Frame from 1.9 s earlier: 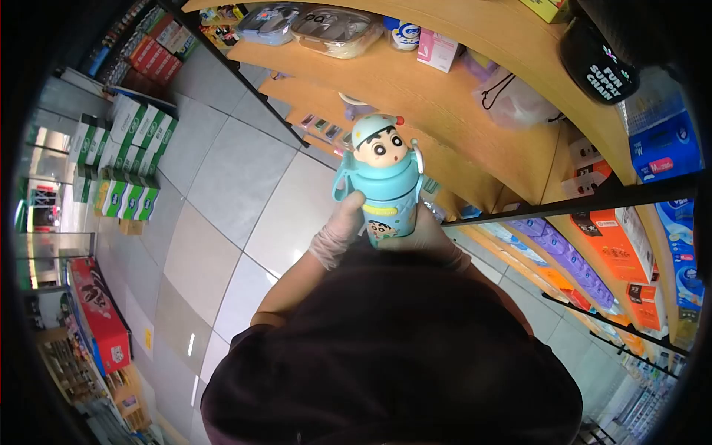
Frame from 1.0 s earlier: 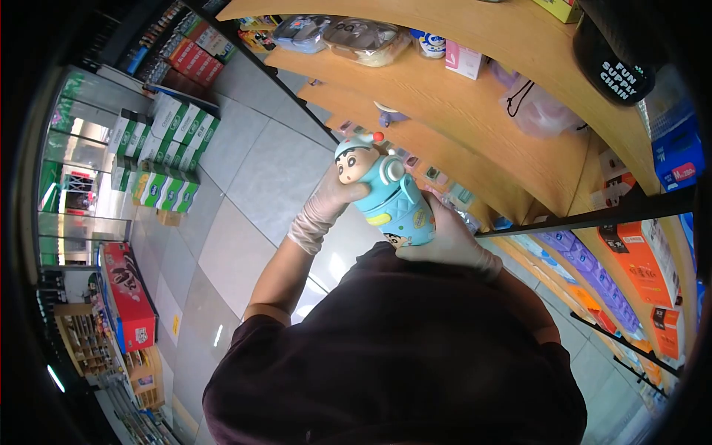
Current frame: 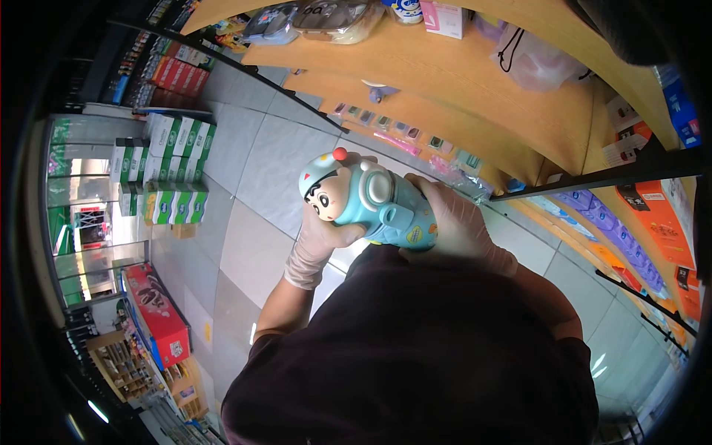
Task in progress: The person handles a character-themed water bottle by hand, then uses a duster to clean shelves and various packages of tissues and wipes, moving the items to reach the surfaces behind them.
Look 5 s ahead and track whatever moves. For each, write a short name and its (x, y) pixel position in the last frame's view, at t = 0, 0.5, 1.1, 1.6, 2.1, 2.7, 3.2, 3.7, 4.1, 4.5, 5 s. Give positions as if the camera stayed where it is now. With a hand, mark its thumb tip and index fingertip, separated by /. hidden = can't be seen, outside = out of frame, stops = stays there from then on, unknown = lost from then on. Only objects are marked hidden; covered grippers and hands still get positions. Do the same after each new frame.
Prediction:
turquoise cartoon character water bottle: (373, 204) (363, 199) (374, 198) (375, 189) (377, 186) (383, 155) (397, 140) (391, 170) (393, 146) (398, 170) (392, 154)
left hand: (365, 230)/(353, 156) (344, 218)/(335, 161) (361, 211)/(357, 156) (362, 200)/(357, 152) (348, 196)/(366, 123) (359, 170)/(377, 94) (376, 158)/(355, 78) (333, 138)/(383, 84) (362, 143)/(382, 94) (352, 149)/(404, 105) (363, 138)/(394, 93)
right hand: (409, 247)/(412, 179) (410, 240)/(412, 177) (408, 248)/(411, 181) (409, 244)/(406, 182) (425, 229)/(382, 211) (401, 226)/(400, 164) (403, 200)/(423, 141) (422, 238)/(386, 184) (410, 206)/(420, 143) (438, 228)/(396, 196) (401, 209)/(404, 158)

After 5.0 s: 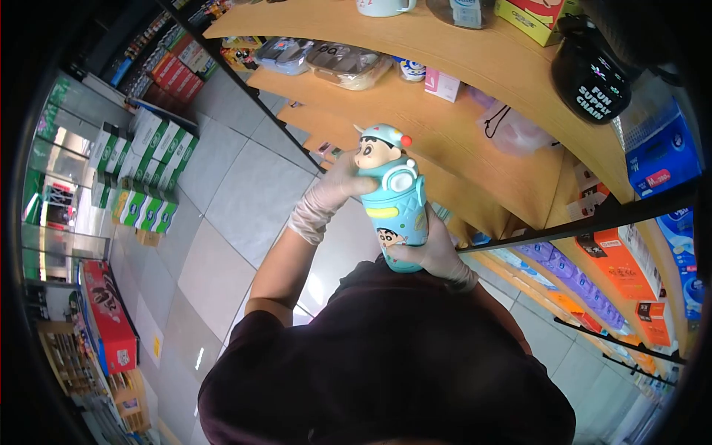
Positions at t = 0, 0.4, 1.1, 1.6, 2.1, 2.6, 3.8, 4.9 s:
turquoise cartoon character water bottle: (392, 200) (395, 204) (396, 203) (398, 203) (398, 213) (423, 206) (469, 103) outside
left hand: (379, 184)/(399, 148) (377, 196)/(403, 152) (400, 211)/(399, 175) (405, 214)/(398, 171) (389, 226)/(403, 170) (392, 136)/(411, 152) (456, 162)/(430, 9) (553, 11)/outside
right hand: (392, 248)/(397, 205) (404, 253)/(392, 214) (392, 255)/(405, 210) (399, 251)/(411, 206) (407, 265)/(394, 225) (456, 241)/(396, 216) (471, 207)/(480, 124) unknown

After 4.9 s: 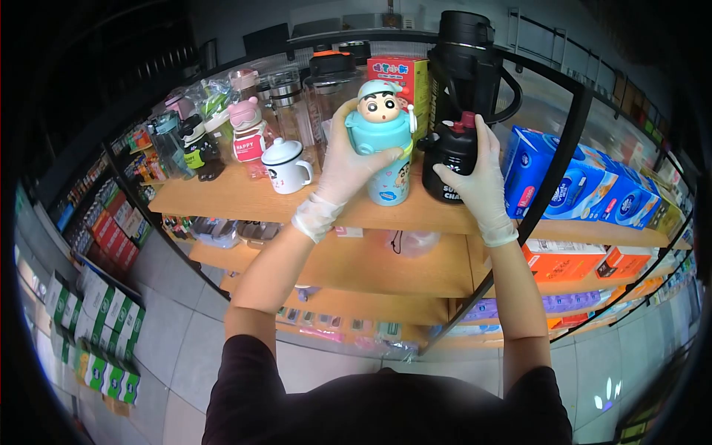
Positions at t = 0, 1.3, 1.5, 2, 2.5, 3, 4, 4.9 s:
turquoise cartoon character water bottle: (382, 145) (372, 141) (389, 139) (390, 142) (396, 129) (397, 127) (397, 121) (398, 118)
left hand: (398, 155)/(360, 105) (384, 154)/(342, 109) (400, 153)/(363, 102) (382, 153)/(339, 103) (350, 158)/(311, 117) (367, 159)/(358, 121) (397, 172)/(404, 163) (291, 182)/(257, 158)
right hand: (441, 170)/(484, 116) (415, 82)/(404, 55) (386, 64)/(395, 42) (381, 111)/(392, 101) (387, 100)/(398, 93) (386, 101)/(395, 74) (436, 187)/(473, 144) (438, 184)/(475, 144)

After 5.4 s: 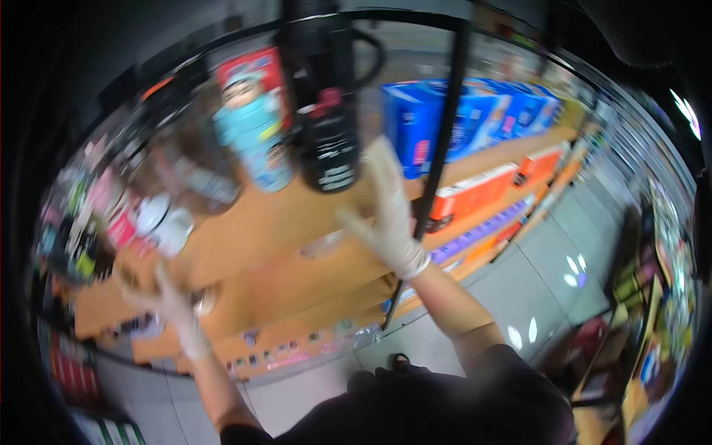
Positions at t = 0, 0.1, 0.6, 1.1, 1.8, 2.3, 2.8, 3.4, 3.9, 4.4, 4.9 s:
brown feather duster with pink handle: hidden hidden (539, 432) (539, 432) (582, 377) (615, 313) (560, 103) (576, 90) (535, 97) (505, 170) (521, 220)
blue Vinda tissue pack: (443, 122) (443, 122) (443, 122) (443, 122) (443, 122) (443, 122) (445, 121) (457, 102) (568, 97) (592, 134) (568, 104)
left hand: (155, 261)/(118, 268) (169, 285)/(133, 289) (485, 309)/(489, 293) (569, 335)/(576, 335) (585, 301)/(592, 294) (542, 155)/(548, 125) (512, 109)/(499, 60) (514, 127)/(523, 77) (634, 71)/(621, 48) (666, 128)/(656, 86) (592, 90)/(585, 36)
right hand: (343, 208)/(370, 149) (370, 249)/(378, 199) (505, 314)/(502, 316) (558, 408)/(557, 408) (562, 404)/(557, 410) (589, 309)/(581, 302) (617, 155)/(610, 138) (609, 159)/(607, 148) (579, 160)/(576, 146) (573, 191)/(565, 185) (586, 219)/(580, 214)

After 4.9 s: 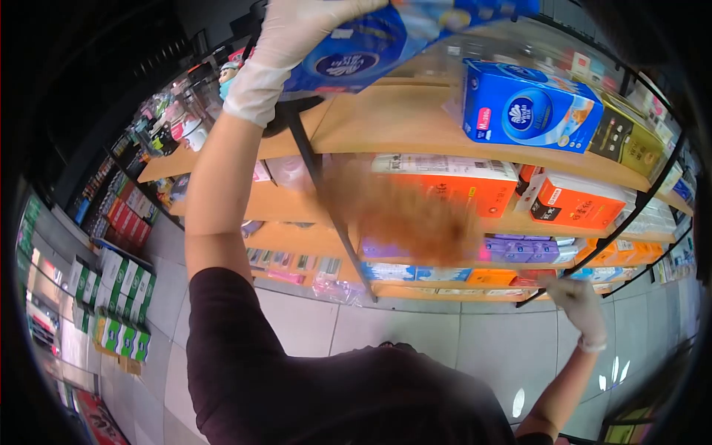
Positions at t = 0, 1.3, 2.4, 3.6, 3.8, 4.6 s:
brown feather duster with pink handle: (412, 220) (695, 266) (554, 134) (659, 339) hidden (652, 125)
blue Vinda tissue pack: (373, 42) (410, 90) stops
blue Vinda tissue pack: (530, 109) (530, 109) outside (548, 122) (552, 128) (545, 120)
left hand: outside (509, 71)/(496, 26) outside (560, 122)/(567, 82) (566, 128)/(569, 83) (562, 114)/(557, 77)
right hand: (550, 291)/(545, 276) (615, 376)/(620, 366) (572, 245)/(567, 220) (578, 404)/(586, 396) (616, 384)/(629, 373) unknown

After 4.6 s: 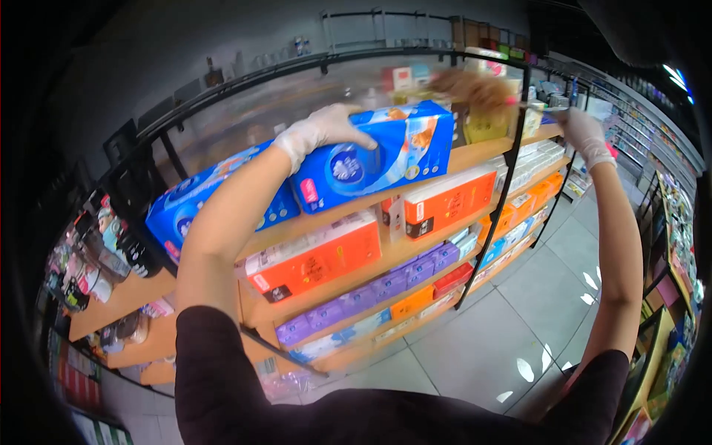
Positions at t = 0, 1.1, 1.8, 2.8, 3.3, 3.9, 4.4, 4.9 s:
brown feather duster with pink handle: (481, 93) (527, 129) (545, 194) (334, 258) (270, 292) (251, 309) (457, 308) (402, 257)
blue Vinda tissue pack: (369, 158) (359, 154) (356, 166) stops
left hand: (372, 149)/(364, 114) (310, 166)/(296, 134) (308, 160)/(294, 132) (264, 284)/(248, 276) (265, 278)/(267, 274) (276, 348)/(276, 343) (269, 310)/(266, 298) (326, 258)/(312, 220)
right hand: (563, 121)/(561, 121) (559, 224)/(561, 214) (512, 277)/(517, 268) (409, 321)/(405, 306) (373, 323)/(363, 307) (335, 359)/(327, 347) (495, 387)/(491, 385) (443, 313)/(443, 313)

